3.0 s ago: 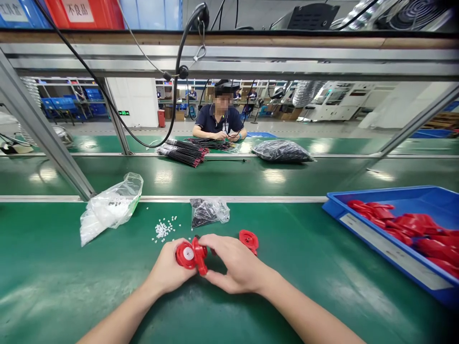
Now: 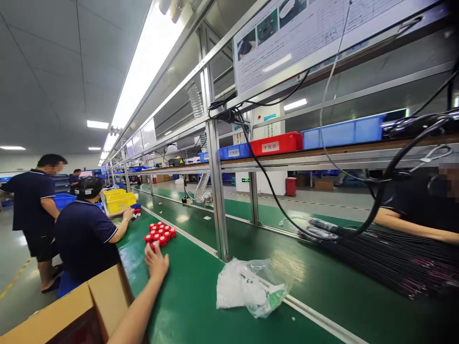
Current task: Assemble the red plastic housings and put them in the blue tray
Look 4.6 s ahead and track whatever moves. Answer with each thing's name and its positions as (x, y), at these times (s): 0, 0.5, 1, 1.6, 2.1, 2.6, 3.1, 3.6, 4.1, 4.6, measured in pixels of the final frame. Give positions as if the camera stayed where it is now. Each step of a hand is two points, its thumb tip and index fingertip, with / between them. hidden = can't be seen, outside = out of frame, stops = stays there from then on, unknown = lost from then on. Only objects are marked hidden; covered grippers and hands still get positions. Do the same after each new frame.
red housing body with white rotor: hidden (164, 250) (200, 305) outside outside outside outside outside hidden hidden

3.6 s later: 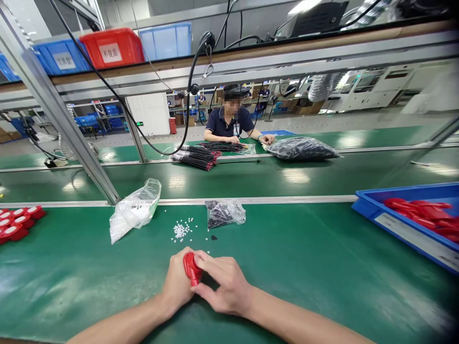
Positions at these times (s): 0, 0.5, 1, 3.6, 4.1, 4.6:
left hand: (200, 267)/(197, 266) (221, 293)/(229, 261) (204, 237)/(209, 223) outside unknown

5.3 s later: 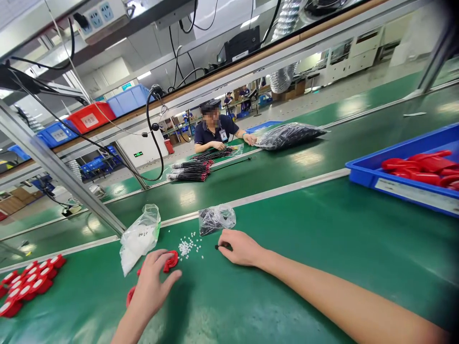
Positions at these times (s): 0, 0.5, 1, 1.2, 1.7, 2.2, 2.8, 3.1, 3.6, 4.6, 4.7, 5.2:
red housing cover with spout: (171, 261) (170, 259) (169, 257) (169, 257) (169, 257) (169, 257) (169, 257) (169, 257) (171, 255) (204, 256) stops
left hand: (176, 269)/(172, 255) (187, 256)/(186, 261) (196, 253)/(198, 258) (205, 255)/(206, 262) (206, 256)/(208, 263) (208, 257)/(207, 265) (205, 255)/(205, 265) (208, 258)/(208, 270) (172, 259)/(171, 255) (201, 257)/(204, 248) (201, 257)/(204, 249) (205, 263)/(205, 252)
right hand: (222, 247)/(222, 249) (223, 244)/(222, 247) (206, 254)/(207, 260) (208, 254)/(208, 259) (207, 255)/(206, 259) (208, 256)/(206, 259) (207, 260)/(203, 263) (209, 261)/(203, 264) (212, 257)/(211, 264) (210, 257)/(206, 257) (210, 257)/(206, 258) (209, 261)/(205, 262)

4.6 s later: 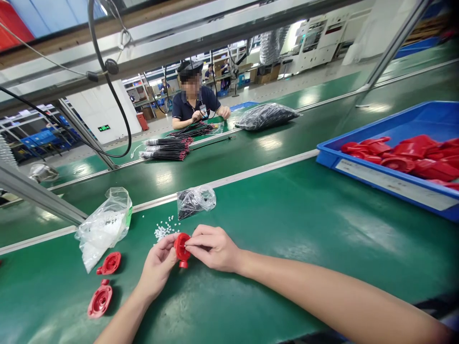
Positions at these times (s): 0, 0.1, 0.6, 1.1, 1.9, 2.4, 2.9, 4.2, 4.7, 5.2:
red housing cover with spout: (182, 248) (182, 249) (180, 253) (224, 215) (230, 211) stops
red housing cover with spout: (110, 264) (110, 264) (110, 264) (110, 264) (110, 264) (110, 264) (110, 264) (110, 264) (125, 258) (180, 257)
left hand: (178, 248)/(181, 237) (179, 249)/(182, 238) (184, 254)/(183, 241) (162, 243)/(166, 244) (178, 242)/(179, 247) (182, 243)/(183, 250) (186, 248)/(186, 258) (183, 249)/(182, 261) (134, 259)/(128, 256) (182, 246)/(186, 245)
right hand: (189, 248)/(185, 248) (189, 248)/(184, 250) (189, 252)/(183, 254) (232, 212)/(235, 218) (205, 234)/(203, 235) (199, 238)/(199, 240) (189, 252)/(191, 253) (192, 254)/(191, 258) (197, 248)/(196, 254) (192, 266)/(191, 270)

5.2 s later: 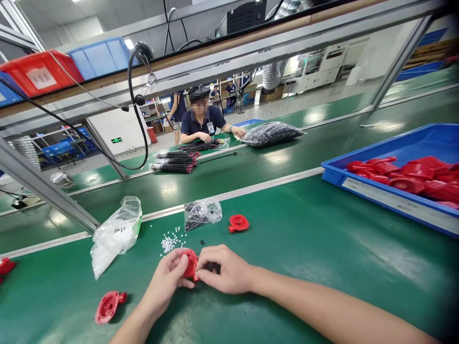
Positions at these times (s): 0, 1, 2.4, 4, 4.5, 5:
red housing cover with spout: (189, 265) (195, 258) (230, 223) stops
left hand: (190, 255)/(194, 255) (198, 272)/(194, 249) (176, 246)/(182, 247) unknown
right hand: (200, 276)/(199, 280) (202, 257)/(199, 263) (211, 251)/(207, 247) unknown

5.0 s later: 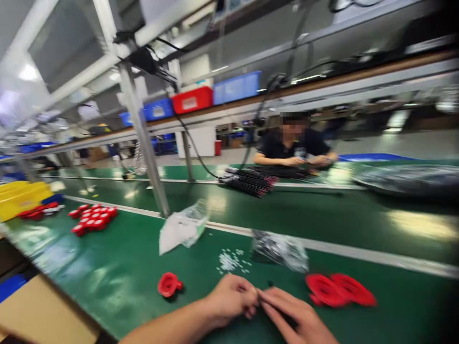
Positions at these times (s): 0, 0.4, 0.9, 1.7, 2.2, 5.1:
red housing cover with spout: (169, 285) (169, 285) (173, 276) (267, 287) (268, 289) (328, 288)
left hand: (272, 295)/(257, 302) (275, 290)/(262, 302) (174, 281)/(179, 269) (264, 282)/(269, 278) (275, 300)/(274, 285) outside

